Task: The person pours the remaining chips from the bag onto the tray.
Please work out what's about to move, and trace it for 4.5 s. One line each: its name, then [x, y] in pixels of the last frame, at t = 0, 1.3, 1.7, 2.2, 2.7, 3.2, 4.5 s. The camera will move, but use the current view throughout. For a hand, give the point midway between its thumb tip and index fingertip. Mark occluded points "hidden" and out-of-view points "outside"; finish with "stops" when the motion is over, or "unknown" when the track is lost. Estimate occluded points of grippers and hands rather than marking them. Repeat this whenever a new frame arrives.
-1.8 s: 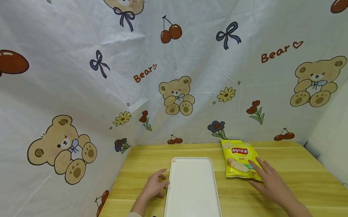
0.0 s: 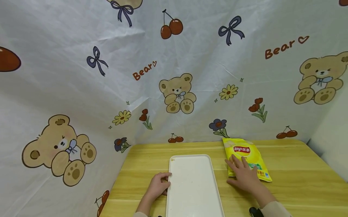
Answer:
right hand: [229, 171] [235, 170] [234, 170] [235, 171] [236, 170] [238, 171] [238, 178]

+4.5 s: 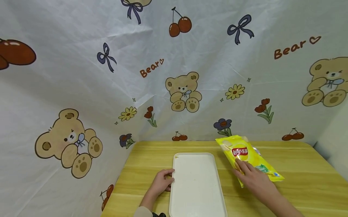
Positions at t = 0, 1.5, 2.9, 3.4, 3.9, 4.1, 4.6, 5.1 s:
yellow Lay's chip bag: [246, 160] [242, 163] [230, 167] [224, 170] [218, 172] [214, 173] [209, 175] [206, 178]
right hand: [243, 178] [241, 182] [231, 194] [225, 197] [215, 206] [213, 205] [211, 203] [207, 211]

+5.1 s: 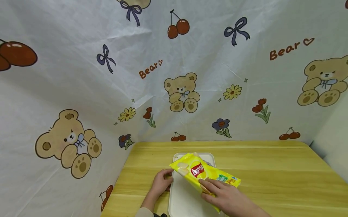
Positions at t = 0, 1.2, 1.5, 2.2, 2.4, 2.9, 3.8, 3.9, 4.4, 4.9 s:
yellow Lay's chip bag: [204, 177] [203, 177] [200, 176] [197, 174] [197, 174] [199, 172] [205, 177] [206, 179] [207, 180] [209, 180]
right hand: [206, 209] [206, 204] [211, 197] [208, 194] [208, 194] [209, 190] [209, 177] [209, 176] [210, 174] [213, 171]

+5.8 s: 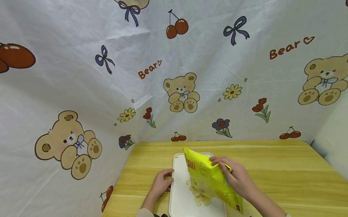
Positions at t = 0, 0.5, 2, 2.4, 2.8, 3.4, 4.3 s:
yellow Lay's chip bag: [212, 178] [212, 176] [213, 174] [213, 174] [216, 174] [217, 174] [220, 173]
right hand: [217, 165] [218, 161] [214, 156] [215, 156] [217, 156] [218, 155] [224, 155]

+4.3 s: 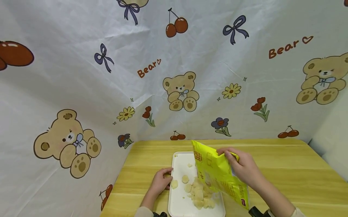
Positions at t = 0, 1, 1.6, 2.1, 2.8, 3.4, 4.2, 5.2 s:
yellow Lay's chip bag: [220, 171] [227, 173] [236, 169] [245, 166] [242, 161] [241, 167] [252, 175] [252, 175]
right hand: [223, 153] [233, 156] [243, 155] [249, 158] [248, 169] [244, 176] [242, 175] [239, 189]

